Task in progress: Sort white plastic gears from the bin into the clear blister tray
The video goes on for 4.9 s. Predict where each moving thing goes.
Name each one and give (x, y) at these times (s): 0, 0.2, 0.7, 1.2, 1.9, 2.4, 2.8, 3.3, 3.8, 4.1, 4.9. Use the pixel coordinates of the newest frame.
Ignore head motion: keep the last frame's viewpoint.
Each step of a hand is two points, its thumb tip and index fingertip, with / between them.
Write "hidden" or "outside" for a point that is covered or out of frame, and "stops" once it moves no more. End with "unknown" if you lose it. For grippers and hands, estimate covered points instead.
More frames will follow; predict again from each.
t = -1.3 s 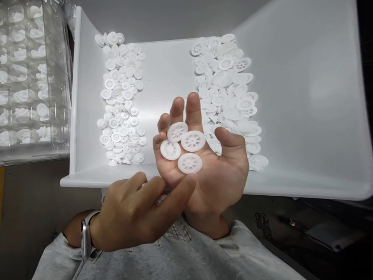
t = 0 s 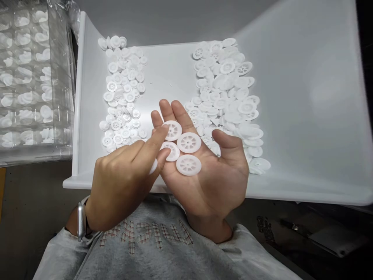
left hand: (163, 149)/(163, 129) (163, 155)/(161, 130) (152, 168)/(162, 148) (152, 174)/(164, 160) (153, 177)/(167, 167) (154, 174)/(167, 162) stops
right hand: (218, 125)/(182, 101) (215, 125)/(180, 100) (213, 126)/(181, 100) (212, 125)/(187, 98) (215, 126)/(195, 99) (215, 125)/(193, 99) (215, 125)/(188, 98) (214, 125)/(190, 98) (197, 134)/(188, 99) (195, 135)/(189, 99) (211, 125)/(189, 98)

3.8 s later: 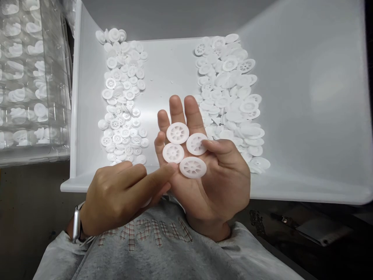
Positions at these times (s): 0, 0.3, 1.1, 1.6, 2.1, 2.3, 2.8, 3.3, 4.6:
left hand: (158, 179)/(170, 165) (159, 179)/(171, 165) (156, 179)/(170, 165) (166, 181)/(186, 168) (177, 174)/(190, 160) (174, 172)/(185, 160) (171, 187)/(190, 182) (171, 184)/(188, 178) (168, 185)/(191, 179)
right hand: (203, 135)/(197, 98) (200, 136)/(198, 98) (217, 125)/(197, 96) (213, 125)/(191, 99) (211, 126)/(190, 99) (209, 126)/(189, 98) (213, 126)/(200, 98) (213, 126)/(200, 100) (221, 125)/(207, 100)

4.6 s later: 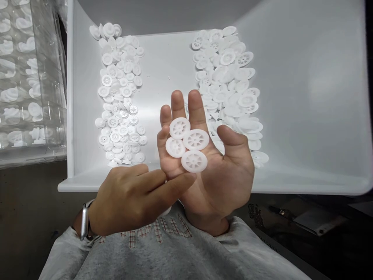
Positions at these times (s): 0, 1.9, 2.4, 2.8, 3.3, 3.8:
white plastic gear: hidden hidden hidden hidden (83, 153) (148, 128)
white plastic gear: hidden hidden hidden hidden (70, 147) (127, 148)
white plastic gear: hidden hidden hidden hidden (82, 177) (131, 173)
white plastic gear: hidden hidden hidden hidden (83, 182) (130, 180)
right hand: (219, 119)/(204, 93) outside outside/(2, 29) outside (60, 150)/(35, 135) (146, 144)/(140, 127)

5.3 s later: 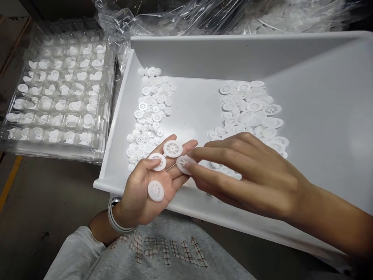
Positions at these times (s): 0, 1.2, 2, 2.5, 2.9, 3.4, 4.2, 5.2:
white plastic gear: (173, 149) (168, 144) (161, 141) (159, 139) (160, 141) (164, 143) (163, 143) (161, 142)
white plastic gear: (157, 162) (159, 160) (154, 156) (152, 155) (152, 156) stops
white plastic gear: (186, 164) (188, 149) (179, 145) (176, 145) (178, 146) (183, 150) (182, 149) (179, 148)
white plastic gear: (156, 191) (178, 174) (176, 168) (174, 167) (174, 170) (177, 174) (176, 172) (175, 172)
left hand: (164, 155)/(177, 135) (166, 153)/(167, 127) (143, 144)/(161, 125) (145, 143)/(158, 126) (145, 144)/(161, 127) (143, 145)/(165, 127) (143, 144)/(163, 129) (142, 144)/(161, 127)
right hand: (196, 167)/(188, 167) (189, 186)/(190, 191) (198, 182)/(189, 185) (209, 209)/(204, 215) (210, 226)/(198, 231) (206, 222)/(205, 234) (208, 214)/(194, 221) (200, 209)/(197, 216)

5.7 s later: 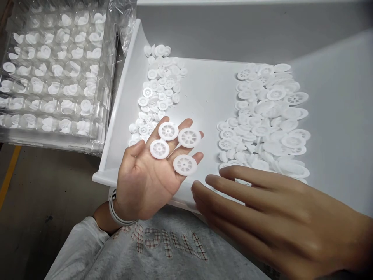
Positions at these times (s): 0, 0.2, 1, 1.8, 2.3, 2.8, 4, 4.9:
white plastic gear: (168, 131) (167, 131) (163, 130) (224, 161) (220, 167) (214, 165) (221, 173) (218, 168)
white plastic gear: (159, 149) (159, 149) (157, 151) (205, 179) (213, 192) (204, 186) (209, 191) (203, 184)
white plastic gear: (189, 138) (189, 138) (183, 135) (252, 183) (248, 186) (239, 182) (242, 183) (235, 179)
white plastic gear: (185, 165) (185, 164) (182, 162) (233, 202) (235, 208) (227, 203) (231, 204) (229, 198)
left hand: (147, 134)/(168, 115) (147, 134)/(168, 114) (142, 139)/(161, 112) (209, 194)/(200, 140) (213, 179)/(228, 165) (198, 160)/(203, 162) (199, 175)/(196, 174) (202, 172)/(200, 169)
right hand: (208, 203)/(202, 209) (210, 206)/(203, 211) outside/(344, 111) (304, 161)/(252, 118) (292, 156)/(239, 127) (272, 156)/(212, 129) (237, 164)/(222, 135) (226, 155)/(217, 134)

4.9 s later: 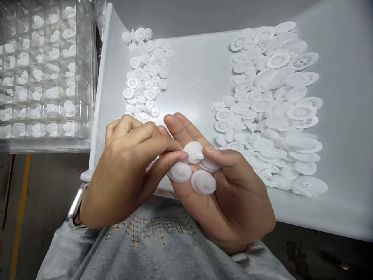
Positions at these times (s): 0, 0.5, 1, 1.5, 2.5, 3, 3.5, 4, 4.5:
white plastic gear: (179, 171) (180, 170) (182, 170) (185, 173) (190, 183) (182, 181) (176, 183) (173, 180) (174, 180)
white plastic gear: (209, 162) (209, 160) (213, 159) (226, 164) (233, 174) (225, 173) (211, 172) (205, 170) (205, 168)
white plastic gear: (203, 182) (203, 180) (204, 180) (214, 188) (220, 199) (211, 196) (202, 196) (197, 193) (198, 192)
white plastic gear: hidden hidden hidden hidden hidden (191, 144) (175, 147) (176, 151) (179, 154)
left hand: (179, 159)/(177, 156) (185, 159)/(183, 157) (187, 154)/(183, 156) unknown
right hand: (201, 137)/(186, 116) (199, 139)/(198, 114) (207, 138)/(188, 110) (218, 140)/(197, 108) (222, 149)/(209, 111) (223, 145)/(189, 113) (209, 147)/(174, 124) (204, 143)/(173, 121) (203, 145)/(170, 124)

